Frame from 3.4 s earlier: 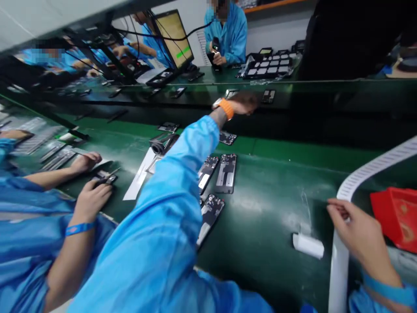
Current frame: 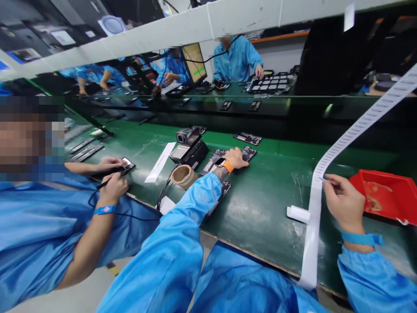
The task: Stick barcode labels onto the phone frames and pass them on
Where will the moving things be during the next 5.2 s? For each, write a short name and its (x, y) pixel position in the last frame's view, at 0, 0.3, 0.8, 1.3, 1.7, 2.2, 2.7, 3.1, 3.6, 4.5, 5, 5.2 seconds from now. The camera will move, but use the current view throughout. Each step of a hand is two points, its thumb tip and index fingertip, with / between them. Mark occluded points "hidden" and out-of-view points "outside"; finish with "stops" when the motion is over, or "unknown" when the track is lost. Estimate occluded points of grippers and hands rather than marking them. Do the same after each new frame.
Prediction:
black phone frame: (246, 156) (283, 147) (303, 157) (297, 156) (307, 165) (290, 173) (285, 181) (274, 203) (274, 201) (288, 213) (314, 223) (307, 228)
small white sticker sheet: (298, 214) (298, 214) (298, 214) (298, 214) (298, 214) (298, 214) (296, 216) (303, 192) (300, 196) (318, 218) (360, 236) (353, 243)
left hand: (248, 164)/(238, 151) (278, 147)/(287, 149) (291, 145)/(322, 159) (293, 143)/(310, 153) (295, 140)/(307, 150) (295, 150)/(304, 159) (297, 161)/(304, 169) (286, 196)/(293, 194) (277, 196)/(292, 194) (293, 203)/(303, 201) (321, 227)/(335, 217) (316, 244)/(332, 227)
right hand: (325, 183)/(325, 178) (316, 177)/(322, 177) (296, 177)/(300, 179) (305, 175)/(314, 176) (309, 175)/(310, 172) (325, 185)/(324, 183) (301, 214)/(301, 212) (309, 194)/(311, 195) (302, 191)/(300, 182) (317, 215)/(312, 217) unknown

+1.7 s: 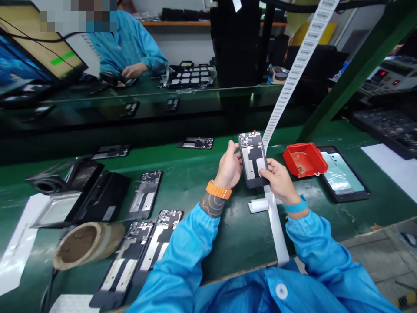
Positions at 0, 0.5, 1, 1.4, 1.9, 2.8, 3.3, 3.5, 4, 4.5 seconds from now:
black phone frame: (253, 158) (242, 171) (239, 182) (236, 211) (235, 211) (243, 218) (265, 215) (265, 222) (242, 212) (231, 202)
small white sticker sheet: (259, 205) (259, 205) (259, 209) (258, 185) (256, 192) (276, 211) (307, 212) (305, 220) (272, 207) (253, 183)
left hand: (234, 138)/(248, 144) (238, 147)/(249, 152) (243, 159)/(252, 164) (244, 204)/(250, 193) (235, 209)/(249, 195) (252, 214)/(260, 200) (282, 228)/(287, 203) (284, 245)/(288, 211) (230, 199)/(261, 189) (228, 202)/(245, 182)
right hand: (257, 169)/(257, 164) (271, 169)/(270, 168) (262, 204)/(262, 202) (262, 185)/(265, 185) (257, 186)/(252, 178) (275, 211)/(272, 210) unknown

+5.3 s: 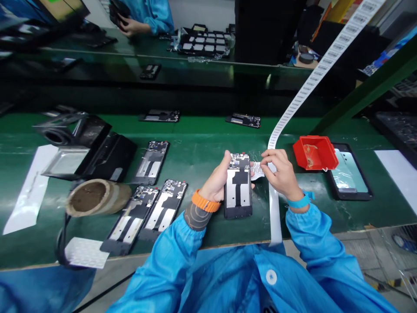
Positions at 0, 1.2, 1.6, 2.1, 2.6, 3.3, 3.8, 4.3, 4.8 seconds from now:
black phone frame: (238, 185) hidden (241, 191) (236, 178) (230, 164) (225, 102) (205, 87) (187, 74) (187, 74)
black phone frame: (243, 120) (243, 120) (243, 120) (243, 120) (243, 120) (243, 120) (243, 120) (283, 102) (277, 163)
right hand: (264, 164)/(264, 168) (240, 186)/(255, 176) (240, 187)/(256, 175) (242, 181)/(256, 169) (241, 186)/(243, 186) (287, 154)/(287, 148) (279, 157)/(273, 157) (277, 155)/(274, 155) (267, 154)/(264, 154)

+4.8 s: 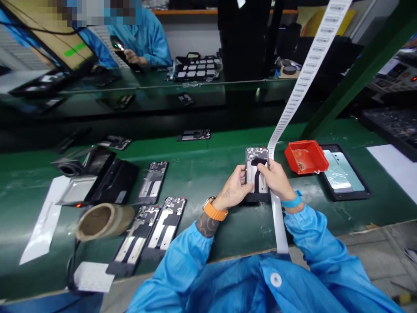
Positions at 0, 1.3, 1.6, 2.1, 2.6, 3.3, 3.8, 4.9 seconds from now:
black phone frame: (257, 174) (237, 183) (244, 189) (241, 193) (233, 184) (235, 187) (239, 188) (227, 162)
left hand: (260, 185)/(255, 169) (212, 162)/(240, 168) (223, 163)/(248, 171) (230, 165)/(248, 174) (213, 159)/(240, 170) (215, 160)/(244, 167) (225, 162)/(251, 170) (229, 148)/(234, 153)
right hand: (256, 163)/(255, 163) (242, 194)/(246, 200) (236, 183)/(232, 183) (235, 185)/(234, 190) (316, 147)/(317, 152) (273, 165)/(267, 161) (273, 163)/(270, 162) (227, 183)/(237, 192)

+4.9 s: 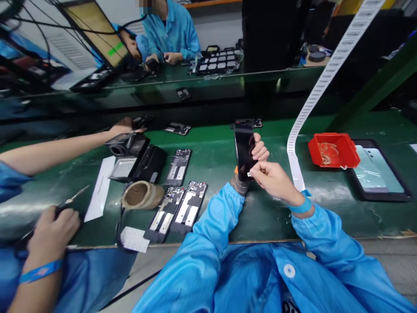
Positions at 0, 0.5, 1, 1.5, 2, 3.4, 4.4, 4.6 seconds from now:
black phone frame: (244, 153) (238, 146) (244, 140) (249, 69) (206, 87) stops
small white sticker sheet: (262, 167) (262, 167) (262, 167) (262, 167) (262, 167) (276, 161) (272, 168) (247, 161)
left hand: (248, 138)/(254, 142) (250, 134)/(255, 138) (231, 129)/(243, 132) (237, 93)/(238, 93) (249, 101)/(245, 96) (278, 154)/(276, 156) (273, 160)/(270, 163) (245, 157)/(246, 159)
right hand: (248, 169)/(257, 179) (247, 172)/(254, 180) (269, 159)/(272, 154) (301, 142)/(300, 140) (284, 157)/(280, 157) (278, 155)/(279, 157) (276, 160)/(278, 162) (277, 159)/(280, 161)

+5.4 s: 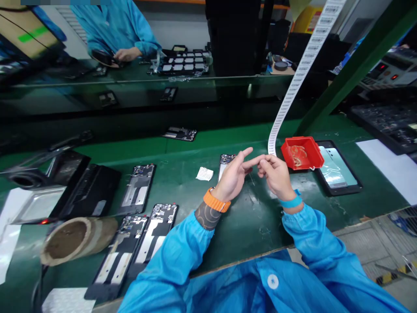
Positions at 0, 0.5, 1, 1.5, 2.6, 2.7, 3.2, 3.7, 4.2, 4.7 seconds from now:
black phone frame: (226, 167) (226, 167) (238, 170) (234, 167) (248, 177) (254, 178) (251, 178) (246, 182) (242, 185) (242, 187)
left hand: (244, 150)/(253, 148) (247, 170)/(227, 148) (243, 177)/(231, 149) (241, 169)/(222, 145) (220, 151)/(253, 145) (232, 165)/(262, 152) (230, 152)/(260, 152) (244, 151)/(253, 175) (248, 149)/(255, 162) (248, 150)/(252, 154)
right hand: (260, 160)/(261, 162) (263, 158)/(266, 164) (264, 157)/(265, 163) (251, 165)/(253, 163) (263, 158)/(263, 161) (263, 156)/(262, 163) (266, 158)/(268, 164) (249, 174)/(253, 179) (247, 176)/(252, 181) (245, 177)/(253, 180)

